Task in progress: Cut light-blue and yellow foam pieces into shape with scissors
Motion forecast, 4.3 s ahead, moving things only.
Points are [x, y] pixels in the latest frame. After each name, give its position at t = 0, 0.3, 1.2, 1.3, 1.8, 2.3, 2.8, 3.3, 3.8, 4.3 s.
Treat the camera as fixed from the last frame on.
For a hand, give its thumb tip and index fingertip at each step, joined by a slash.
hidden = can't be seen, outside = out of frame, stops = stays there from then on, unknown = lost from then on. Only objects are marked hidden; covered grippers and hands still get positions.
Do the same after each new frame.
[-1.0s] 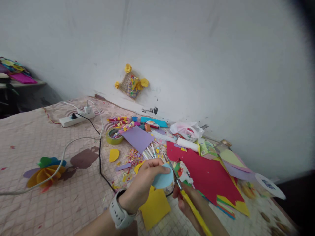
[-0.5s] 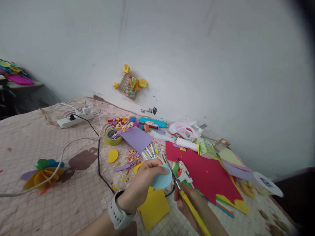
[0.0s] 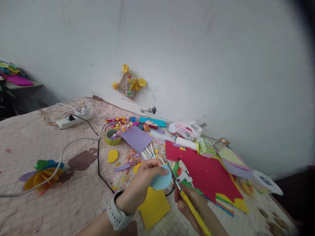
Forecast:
scissors with yellow and red handles: [180, 189] [180, 190] [188, 191] [188, 192] [190, 193] [190, 193] [191, 175] [184, 168] [176, 168] [169, 168]
light-blue foam petal: [161, 179] [162, 179] [159, 183] [160, 184] [159, 187] [160, 186] [171, 171] [171, 165] [165, 168] [161, 169]
layered yellow foam strip: [138, 169] [138, 169] [140, 199] [140, 199] [140, 200] [140, 200] [145, 193] stops
left hand: [167, 172]/[161, 175] [168, 172]/[162, 175] [168, 176]/[164, 178] [168, 177]/[164, 179] [167, 180]/[162, 178] [167, 180]/[162, 178] [169, 168]/[164, 175] [162, 160]/[161, 167] [164, 167]/[162, 172] [147, 155]/[145, 159]
right hand: [173, 199]/[177, 204] [173, 200]/[177, 204] [182, 206]/[189, 204] [184, 206]/[191, 206] [188, 208]/[194, 210] [189, 207]/[194, 209] [175, 178]/[179, 184] [169, 167]/[172, 173] unknown

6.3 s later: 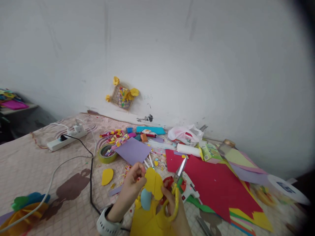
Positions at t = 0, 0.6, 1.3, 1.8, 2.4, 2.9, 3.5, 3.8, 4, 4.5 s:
scissors with yellow and red handles: [176, 181] [177, 182] [178, 184] [179, 183] [178, 183] [179, 183] [179, 186] [169, 192] [177, 193] [172, 197]
light-blue foam petal: [146, 199] [146, 199] [146, 199] [146, 199] [146, 199] [146, 199] [148, 203] [157, 193] [160, 209] [154, 207]
yellow foam petal: [153, 182] [156, 184] [160, 184] [158, 183] [115, 168] [107, 177] stops
layered yellow foam strip: [144, 222] [144, 222] [144, 222] [144, 222] [144, 222] [144, 222] [144, 222] [144, 222] [144, 222] [143, 233]
left hand: [147, 179]/[144, 176] [147, 181]/[147, 177] [154, 190]/[161, 178] [157, 183]/[159, 175] [117, 167]/[113, 173] [105, 173]/[98, 181] [145, 193]/[145, 195] [157, 184]/[154, 191] [162, 187]/[161, 194] outside/[150, 231]

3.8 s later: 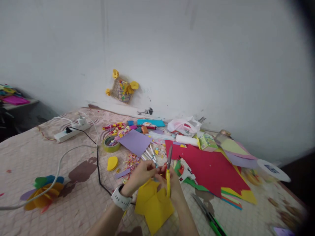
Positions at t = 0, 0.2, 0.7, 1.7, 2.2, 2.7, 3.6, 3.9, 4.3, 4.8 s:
scissors with yellow and red handles: [168, 170] [174, 171] [170, 177] [167, 184] stops
light-blue foam petal: [157, 172] [161, 184] [155, 182] stops
layered yellow foam strip: [145, 197] [145, 197] [146, 205] [154, 164] [159, 168] [165, 159] [161, 160] [161, 158] [149, 167] [141, 160]
left hand: [158, 168]/[155, 173] [162, 170]/[161, 176] [157, 210]/[152, 204] [153, 162]/[148, 170] [151, 165]/[152, 169] [153, 160]/[147, 167] [156, 159]/[152, 170] [156, 158]/[158, 162] [151, 157]/[151, 146] [137, 147]/[139, 141]
right hand: [155, 175]/[162, 173] [161, 175]/[167, 176] [173, 186]/[175, 185] [171, 166]/[163, 170] [166, 167]/[164, 167] [175, 159]/[174, 164] [164, 158]/[163, 162] [165, 159]/[161, 158] [152, 164]/[148, 167] [142, 186]/[146, 167]

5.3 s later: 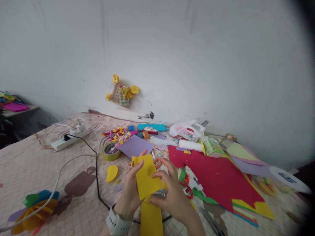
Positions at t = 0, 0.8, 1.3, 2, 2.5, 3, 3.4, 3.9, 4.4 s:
layered yellow foam strip: [147, 176] [148, 176] [148, 176] [154, 176] [154, 182] [157, 183] [156, 182] [149, 172] [156, 181]
left hand: [144, 160]/[144, 151] [145, 160]/[147, 152] [145, 159]/[146, 151] [150, 164]/[160, 163] [164, 185]/[172, 170] [161, 189]/[175, 183] [147, 170]/[170, 174] [157, 169]/[158, 160] [165, 174]/[167, 177]
right hand: [148, 200]/[153, 180] [150, 197]/[153, 181] [153, 194]/[153, 182] [161, 180]/[160, 181] [164, 177]/[163, 179] [166, 177]/[167, 179] [165, 176]/[168, 183] [156, 175]/[160, 181] [174, 171]/[173, 174]

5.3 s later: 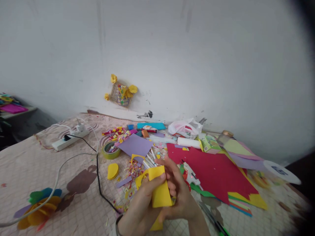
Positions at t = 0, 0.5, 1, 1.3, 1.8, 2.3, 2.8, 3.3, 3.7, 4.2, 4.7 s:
layered yellow foam strip: [159, 187] [148, 175] [148, 178] [149, 179] [154, 179] [158, 176] [155, 179] [157, 181] [158, 181] [164, 177] [167, 185]
left hand: [166, 174]/[170, 182] [157, 166]/[157, 165] [156, 168]/[156, 166] [156, 168]/[158, 167] [153, 166]/[155, 167] [152, 165]/[151, 169] [154, 165]/[159, 168] [154, 165]/[159, 173] [153, 165]/[161, 169] [157, 168]/[154, 173] [156, 169]/[153, 175]
right hand: [164, 230]/[167, 159] [158, 174]/[149, 167] [157, 174]/[148, 169] [156, 174]/[147, 168] [159, 174]/[162, 189] [163, 172]/[163, 180] [158, 174]/[154, 174] [164, 172]/[157, 166] [168, 174]/[164, 169] [175, 168]/[165, 164] [185, 184]/[174, 172]

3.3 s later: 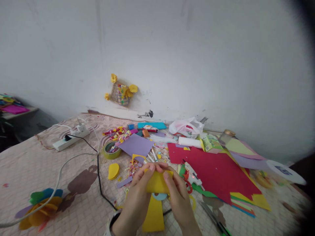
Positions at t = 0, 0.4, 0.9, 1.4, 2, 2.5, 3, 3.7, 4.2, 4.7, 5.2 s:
layered yellow foam strip: [158, 182] [159, 182] [165, 178] [168, 186] [161, 180] [152, 176] [154, 174] [161, 187] [161, 184] [159, 176] [163, 178]
left hand: [155, 165]/[160, 173] [154, 166]/[162, 170] [158, 168]/[155, 173] [157, 170]/[154, 175] [152, 170]/[151, 175] [158, 170]/[157, 170] [159, 168]/[158, 169] [167, 181]/[169, 180] [168, 180]/[169, 179] [165, 174]/[162, 176] [158, 171]/[153, 174]
right hand: [165, 173]/[158, 166] [169, 175]/[165, 170] [177, 169]/[166, 164] [187, 185]/[175, 173] [169, 176]/[168, 177] [160, 185]/[164, 190] [161, 180]/[164, 184] [168, 195]/[170, 190] [166, 191]/[170, 190] [164, 177]/[170, 183] [168, 176]/[173, 181]

